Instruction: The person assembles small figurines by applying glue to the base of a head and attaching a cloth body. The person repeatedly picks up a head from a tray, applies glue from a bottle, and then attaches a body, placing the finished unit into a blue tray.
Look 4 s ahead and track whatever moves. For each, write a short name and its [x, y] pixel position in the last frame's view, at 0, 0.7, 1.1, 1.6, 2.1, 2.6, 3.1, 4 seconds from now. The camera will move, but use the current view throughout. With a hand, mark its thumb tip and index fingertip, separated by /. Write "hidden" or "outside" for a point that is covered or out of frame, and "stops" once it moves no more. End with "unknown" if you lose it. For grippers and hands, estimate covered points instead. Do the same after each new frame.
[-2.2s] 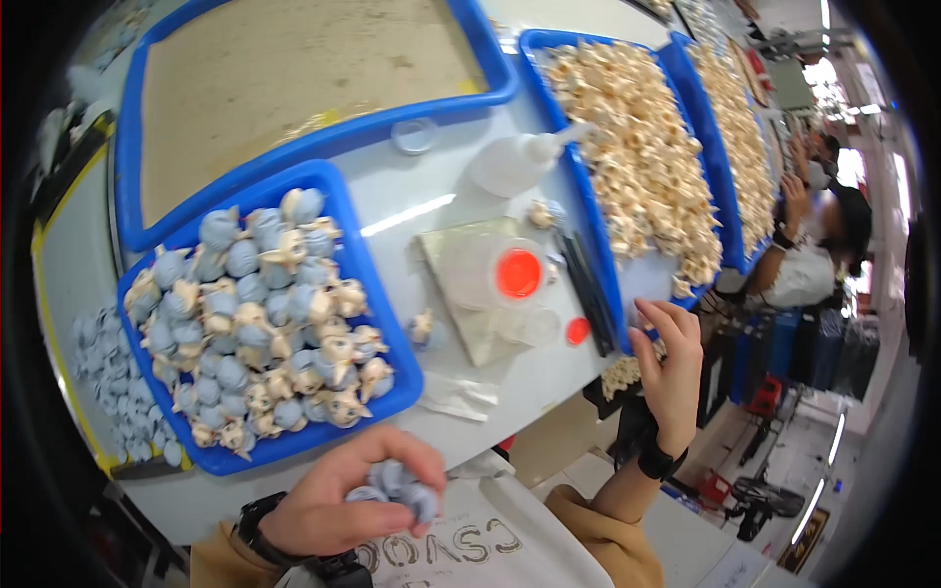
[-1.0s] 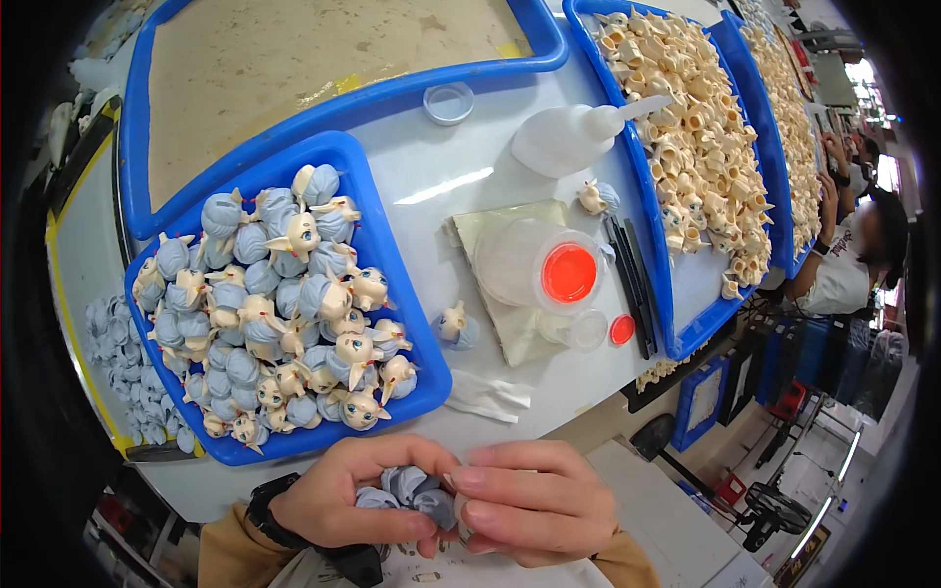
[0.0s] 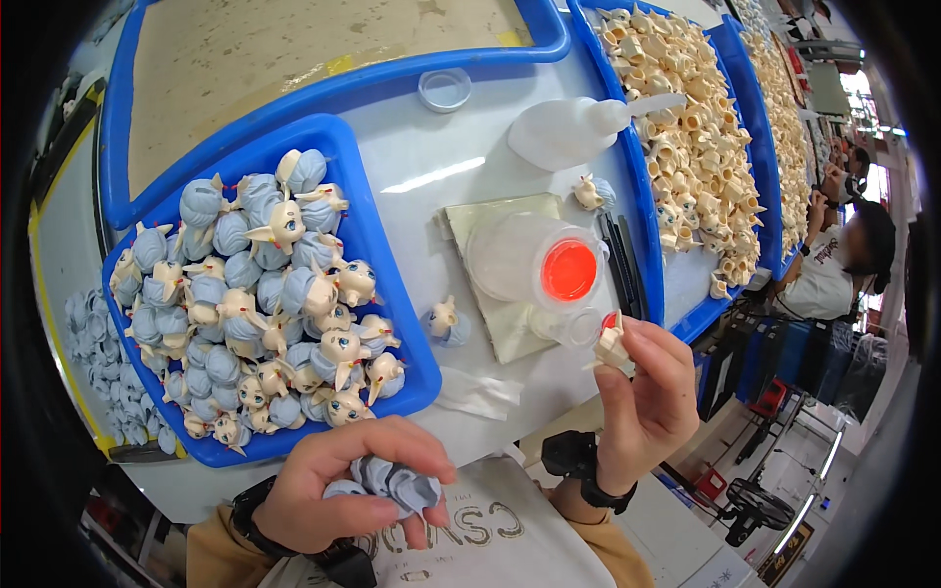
bunch of light blue hair pieces: [385, 485] [394, 504] [395, 507] [394, 483] [388, 490] [384, 480] [400, 485] [386, 489]
beige elf figurine head: [613, 350] [589, 340] [592, 340] [586, 460] [464, 499] [459, 486] [452, 475] [455, 506]
left hand: [410, 512]/[427, 463] [421, 537]/[439, 491] [420, 544]/[440, 493] [424, 519]/[435, 466] [429, 528]/[438, 466] [431, 508]/[443, 454] [413, 473]/[450, 464] [419, 504]/[445, 489]
right hand: [592, 370]/[631, 336] [591, 364]/[602, 315] [589, 358]/[611, 328] [554, 474]/[598, 459] [474, 509]/[476, 510] [454, 516]/[455, 487] [438, 495]/[447, 408] [433, 531]/[439, 465]

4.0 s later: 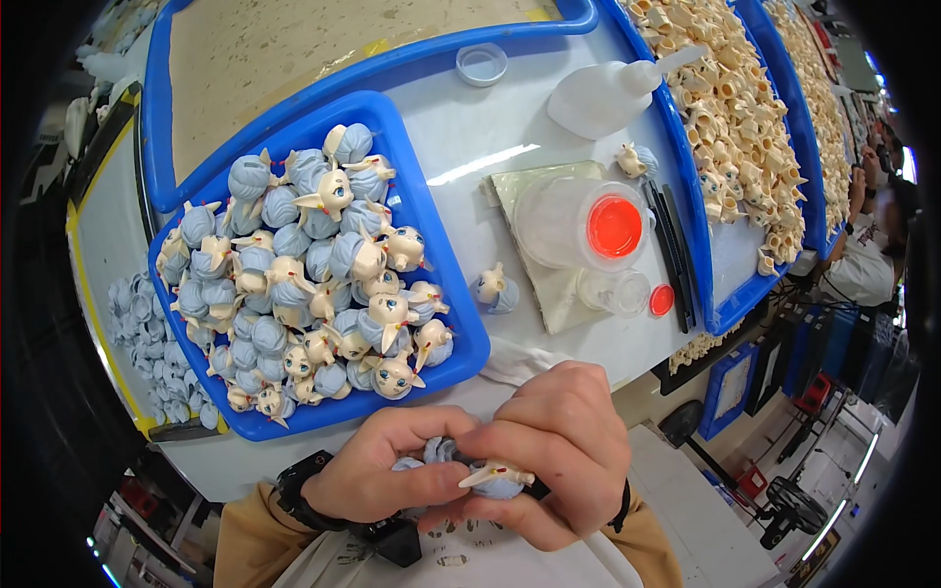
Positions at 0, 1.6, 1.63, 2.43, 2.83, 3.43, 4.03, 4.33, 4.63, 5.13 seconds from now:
bunch of light blue hair pieces: [428, 459] [430, 465] [431, 465] [411, 475] [408, 461] [399, 470] [318, 482] [299, 514] [395, 476] [458, 478]
white tissue: [520, 362] [569, 495] [523, 493] [505, 375] [507, 397] [527, 396] [521, 385] [518, 379] stops
beige elf figurine head: [497, 476] [491, 470] [492, 467] [482, 479] [476, 461] [468, 466] [436, 387] hidden hidden hidden
left hand: [460, 474]/[488, 461] [481, 503]/[501, 450] [477, 498]/[497, 447] [476, 535]/[491, 443] [471, 506]/[482, 432] [458, 523]/[469, 433] [308, 526]/[356, 440] [240, 545]/[296, 512] [378, 461]/[415, 420] [477, 498]/[493, 450]
right hand: [472, 503]/[484, 431] [553, 515]/[562, 515] [537, 506]/[537, 505] [508, 509]/[544, 414] [542, 428]/[530, 403] [554, 421]/[541, 396] [445, 419]/[438, 353] [473, 423]/[457, 357] [767, 282]/[780, 262] [683, 444]/[683, 439]

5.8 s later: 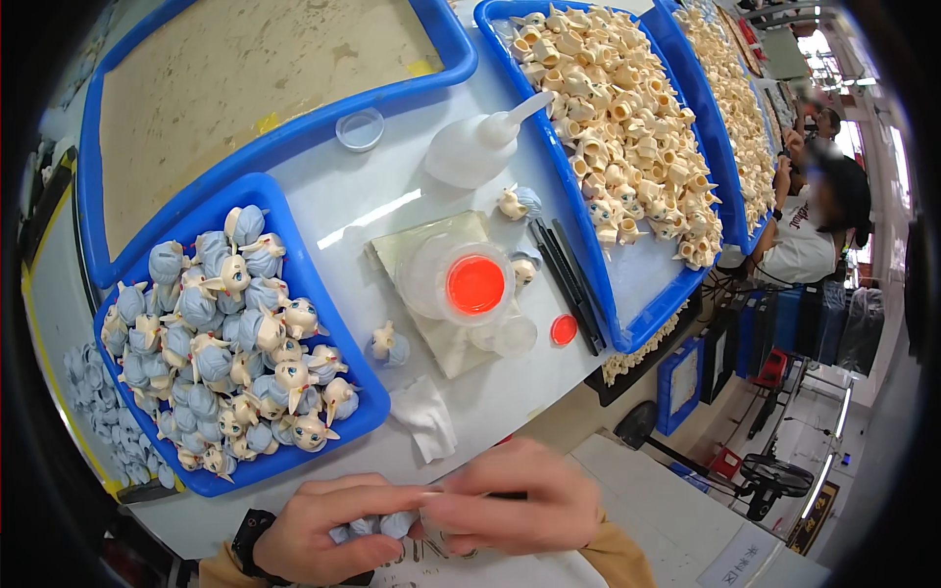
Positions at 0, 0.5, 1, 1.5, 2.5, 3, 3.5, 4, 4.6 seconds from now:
bunch of light blue hair pieces: [372, 526] [338, 502] [336, 503] [335, 507] [354, 498] [342, 503] [341, 498] [212, 518] [296, 539]
beige elf figurine head: hidden [553, 349] [546, 347] [538, 337] [535, 481] [400, 524] [385, 509] hidden hidden
left hand: [405, 544]/[411, 499] [338, 521]/[357, 467] [330, 531]/[360, 468] [333, 536]/[361, 468] [350, 507]/[390, 471] [344, 527]/[376, 473] [371, 523]/[363, 476] [168, 503]/[200, 456] [310, 561]/[334, 490]
right hand: [455, 536]/[449, 494] [541, 369]/[569, 332] [521, 363]/[556, 329] [522, 358]/[542, 328] [492, 523]/[544, 463] [376, 550]/[407, 524] [385, 529]/[381, 481] [342, 528]/[325, 491] [716, 283]/[735, 261]

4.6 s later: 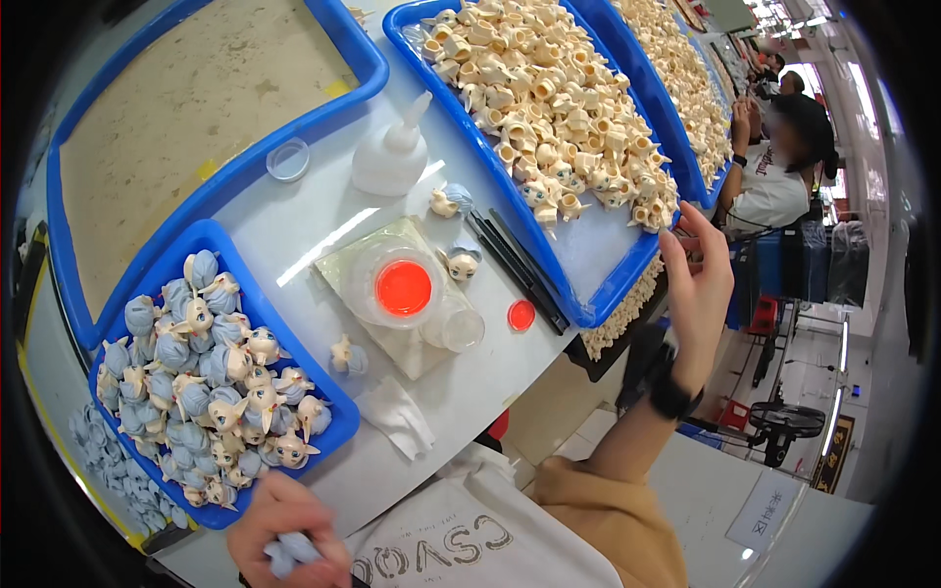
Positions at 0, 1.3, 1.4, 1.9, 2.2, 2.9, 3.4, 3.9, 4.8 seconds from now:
bunch of light blue hair pieces: [291, 551] [341, 515] [328, 525] [341, 513] [343, 515] [343, 513] [343, 509] [342, 524] [303, 535]
beige elf figurine head: hidden [404, 499] [502, 392] [473, 335] [475, 333] [506, 358] [385, 522] [340, 512] [302, 527]
left hand: [305, 570]/[319, 502] [369, 536]/[368, 486] [354, 540]/[360, 492] [362, 528]/[378, 477] [369, 532]/[372, 473] [370, 537]/[363, 487] [361, 528]/[362, 487] [321, 484]/[366, 488] [382, 557]/[395, 496]
right hand: [669, 237]/[685, 211] [422, 517]/[420, 482] [489, 411]/[529, 367] [478, 357]/[488, 306] [483, 354]/[494, 309] [494, 379]/[533, 336] [402, 541]/[406, 511] [356, 527]/[341, 475] [326, 559]/[328, 475]

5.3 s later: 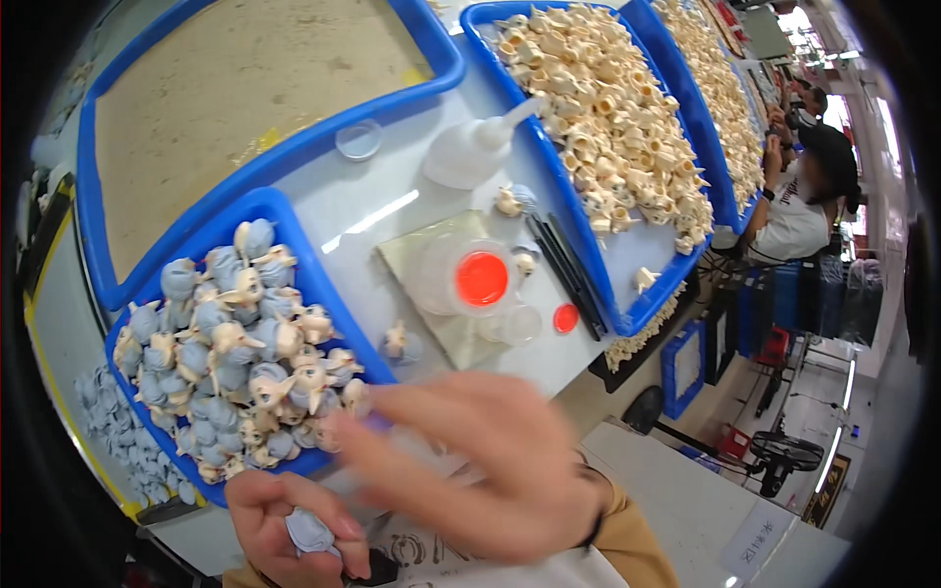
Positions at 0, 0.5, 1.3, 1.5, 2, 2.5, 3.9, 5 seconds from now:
bunch of light blue hair pieces: [310, 532] [393, 502] [389, 528] [397, 524] [399, 519] [387, 511] [377, 498] [387, 500]
beige elf figurine head: [645, 279] [665, 312] [436, 506] [453, 505] [457, 483] [551, 465] [540, 334] [524, 462]
left hand: [319, 549]/[286, 489] [411, 520]/[419, 452] [449, 546]/[448, 469] [445, 548]/[446, 462] [436, 540]/[436, 456] [414, 532]/[399, 463] [395, 514]/[389, 463] [401, 514]/[400, 461]
right hand: [415, 445]/[395, 375] [655, 319]/[669, 289] [440, 515]/[439, 495] [455, 509]/[452, 485] [459, 503]/[446, 494] [520, 495]/[575, 450] [540, 355]/[555, 320] [505, 489]/[541, 449]

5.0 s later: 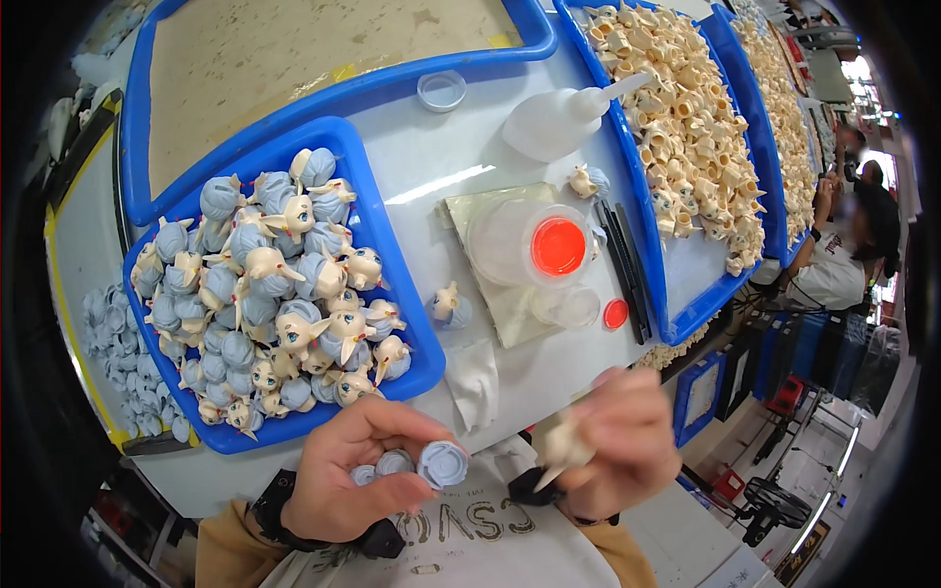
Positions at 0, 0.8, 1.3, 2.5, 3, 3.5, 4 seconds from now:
bunch of light blue hair pieces: [409, 467] [378, 474] [368, 479] [292, 508] [393, 465] [397, 472] [383, 473]
beige elf figurine head: [563, 445] [461, 478] [447, 482] hidden hidden hidden hidden
beige elf figurine head: hidden hidden hidden hidden [731, 264] [667, 331] [451, 477]
left hand: [422, 485]/[430, 428] [437, 501]/[436, 449] [428, 475]/[421, 378] [302, 529]/[318, 529] [382, 484]/[427, 434] [404, 487]/[436, 434] [420, 494]/[438, 454]
right hand: [537, 471]/[587, 431] [452, 506]/[462, 468] [428, 492]/[448, 442] [662, 378]/[685, 322] [727, 272]/[739, 260] [701, 353]/[719, 339] [457, 498]/[432, 484]

